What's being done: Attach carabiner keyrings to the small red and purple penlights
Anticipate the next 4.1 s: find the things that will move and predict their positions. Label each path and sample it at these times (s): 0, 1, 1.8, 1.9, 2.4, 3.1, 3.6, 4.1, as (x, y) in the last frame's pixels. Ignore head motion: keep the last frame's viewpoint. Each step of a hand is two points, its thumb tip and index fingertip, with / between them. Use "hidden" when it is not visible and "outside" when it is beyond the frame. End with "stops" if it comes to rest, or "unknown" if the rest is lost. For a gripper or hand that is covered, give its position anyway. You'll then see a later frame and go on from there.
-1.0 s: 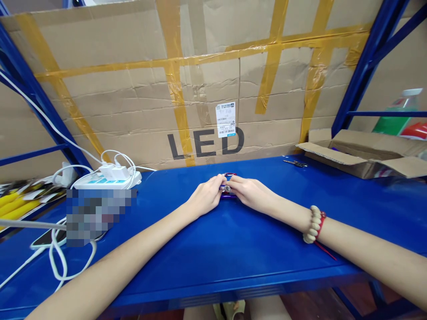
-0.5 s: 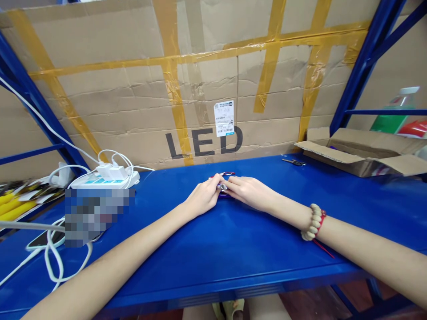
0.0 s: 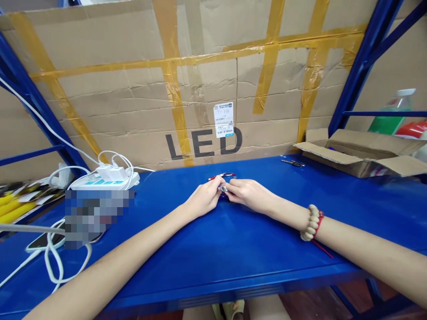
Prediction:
blue penlight with keyring: (222, 188) (225, 180) (218, 177) (218, 177) (238, 178) (217, 179) (216, 181) (224, 179)
left hand: (221, 188)/(223, 190) (225, 189)/(225, 188) (220, 179)/(218, 176) (218, 178)/(218, 175) (219, 184)/(219, 182) (216, 181)/(216, 180) (206, 183)/(213, 182) (229, 193)/(223, 193)
right hand: (225, 192)/(229, 194) (232, 179)/(226, 174) (231, 178)/(227, 170) (231, 177)/(228, 173) (242, 162)/(236, 167) (235, 172)/(231, 171) (253, 174)/(251, 173) (239, 178)/(239, 179)

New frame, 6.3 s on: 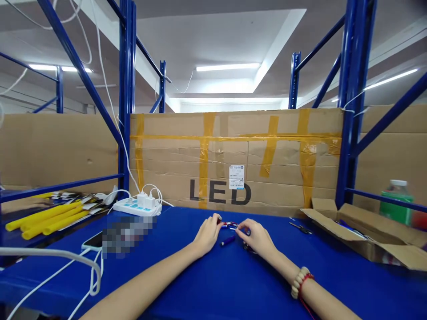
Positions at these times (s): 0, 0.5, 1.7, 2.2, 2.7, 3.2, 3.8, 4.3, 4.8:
red penlight: (220, 222) (224, 229) (228, 235) (227, 236) (229, 237) stops
left hand: (220, 223)/(220, 222) (226, 228)/(226, 230) (230, 239)/(232, 238) (230, 239)/(230, 239) (231, 238)/(231, 239) (234, 242)/(232, 245) (234, 241)/(235, 237) (232, 239)/(232, 241) (234, 240)/(232, 243)
right hand: (238, 229)/(238, 232) (237, 219)/(236, 221) (231, 237)/(230, 234) (242, 228)/(242, 230) (243, 246)/(243, 246) (238, 241)/(239, 241) (234, 237)/(231, 234) (242, 225)/(240, 230) (243, 248)/(243, 243)

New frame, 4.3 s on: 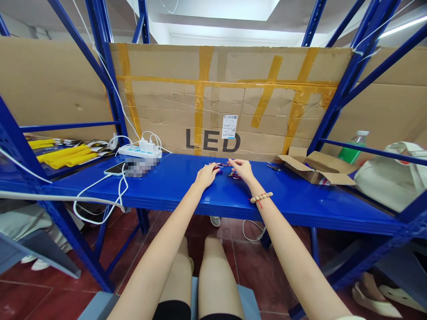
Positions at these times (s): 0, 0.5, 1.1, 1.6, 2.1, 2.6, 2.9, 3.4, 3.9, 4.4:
right hand: (228, 159)/(226, 164) (227, 176)/(228, 173) (227, 174)/(228, 174) (220, 165)/(219, 167) (222, 172)/(223, 171) (224, 174)/(224, 175) (224, 173)/(225, 176) (222, 176)/(223, 176) (222, 169)/(221, 170) (218, 165)/(219, 168)

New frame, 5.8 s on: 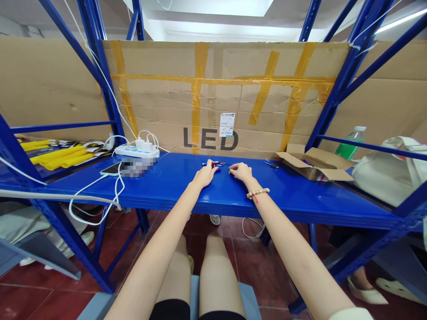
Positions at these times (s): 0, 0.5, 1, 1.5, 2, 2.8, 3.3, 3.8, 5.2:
left hand: (217, 167)/(215, 166) (219, 167)/(218, 169) (220, 171)/(219, 168) (220, 169)/(223, 166) (221, 168)/(224, 166) (220, 167)/(224, 165) (217, 165)/(220, 164) (219, 169)/(221, 172) (219, 172)/(219, 174)
right hand: (231, 170)/(229, 169) (226, 162)/(227, 160) (220, 164)/(219, 163) (221, 163)/(219, 162) (221, 165)/(220, 165) (219, 166)/(221, 169) (219, 165)/(219, 163) (218, 169)/(221, 170) (220, 171)/(221, 172)

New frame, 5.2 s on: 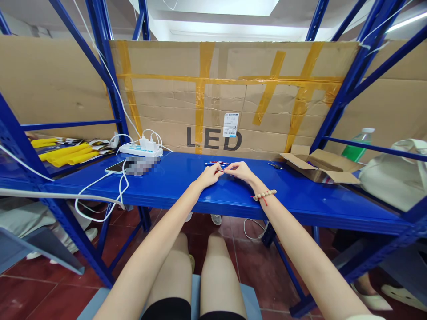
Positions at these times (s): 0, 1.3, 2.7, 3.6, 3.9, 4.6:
left hand: (222, 172)/(222, 174) (222, 166)/(225, 167) (219, 163)/(224, 162) (221, 166)/(224, 168) stops
right hand: (223, 171)/(224, 172) (224, 165)/(222, 164) (225, 161)/(223, 162) (223, 167)/(224, 166) (223, 167)/(224, 168) (223, 164)/(225, 169)

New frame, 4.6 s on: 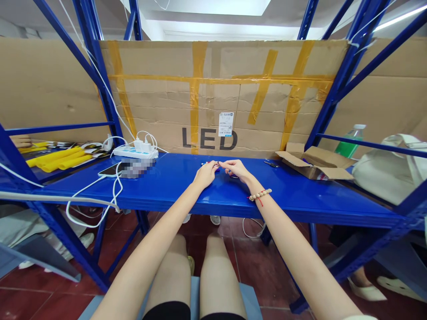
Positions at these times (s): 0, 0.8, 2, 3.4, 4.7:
right hand: (218, 164)/(220, 169) (219, 162)/(220, 165) (219, 163)/(219, 162) (221, 163)/(219, 161) (222, 162)/(219, 158)

